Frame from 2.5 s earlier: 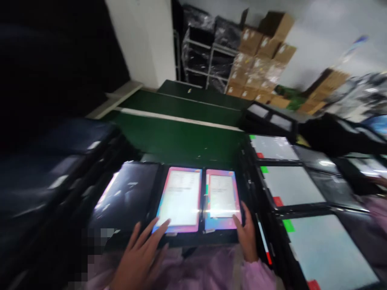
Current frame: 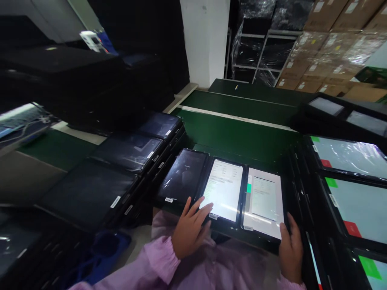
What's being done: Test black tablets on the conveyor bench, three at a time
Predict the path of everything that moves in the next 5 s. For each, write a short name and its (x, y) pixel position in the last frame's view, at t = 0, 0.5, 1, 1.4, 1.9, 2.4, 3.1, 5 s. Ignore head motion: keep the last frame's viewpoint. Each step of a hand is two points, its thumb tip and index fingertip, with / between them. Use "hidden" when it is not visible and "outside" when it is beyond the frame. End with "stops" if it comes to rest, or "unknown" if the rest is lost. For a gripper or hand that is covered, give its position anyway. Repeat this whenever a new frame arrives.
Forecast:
left hand: (205, 221)/(213, 207) (209, 220)/(215, 206) (208, 222)/(216, 207) (206, 223)/(215, 207) (209, 216)/(215, 203) (210, 219)/(216, 201) (227, 226)/(230, 205) (158, 183)/(162, 179)

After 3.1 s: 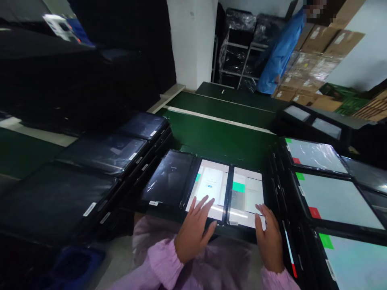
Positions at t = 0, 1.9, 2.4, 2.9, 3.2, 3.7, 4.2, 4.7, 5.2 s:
left hand: (213, 223)/(216, 202) (142, 186)/(146, 181) (141, 183)/(144, 180) (146, 184)/(145, 178) (195, 191)/(199, 182) (252, 201)/(260, 194) (245, 197)/(254, 191) (229, 203)/(239, 196) (217, 200)/(227, 191)

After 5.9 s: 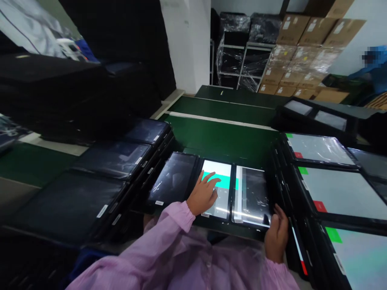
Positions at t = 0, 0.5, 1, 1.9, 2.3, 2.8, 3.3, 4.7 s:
left hand: (213, 191)/(222, 182) (217, 189)/(225, 182) (204, 192)/(214, 182) (218, 191)/(226, 182) (217, 192)/(226, 182) (214, 205)/(224, 196) (209, 213)/(220, 204) (198, 173)/(203, 166)
right hand: (278, 216)/(278, 206) (279, 219)/(276, 208) (278, 219)/(276, 208) (278, 219)/(275, 208) (279, 219)/(275, 208) (279, 219)/(275, 208) (279, 218)/(275, 208) (272, 211)/(273, 204)

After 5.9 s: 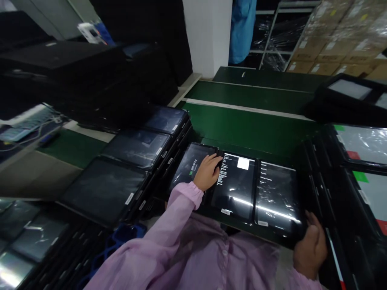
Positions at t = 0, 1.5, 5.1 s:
left hand: (217, 167)/(224, 158) (215, 167)/(225, 165) (223, 210)/(226, 207)
right hand: (313, 225)/(310, 213) (270, 187)/(273, 176) unknown

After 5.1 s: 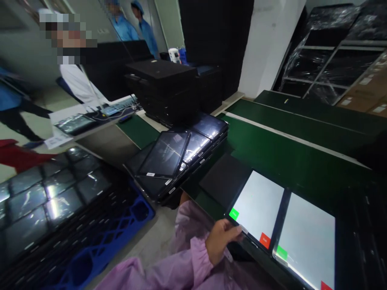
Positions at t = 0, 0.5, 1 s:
black tablet with lit screen: (256, 207) (230, 185) (225, 183)
left hand: (243, 226)/(243, 225) (216, 204)/(212, 204) (213, 199)/(207, 201)

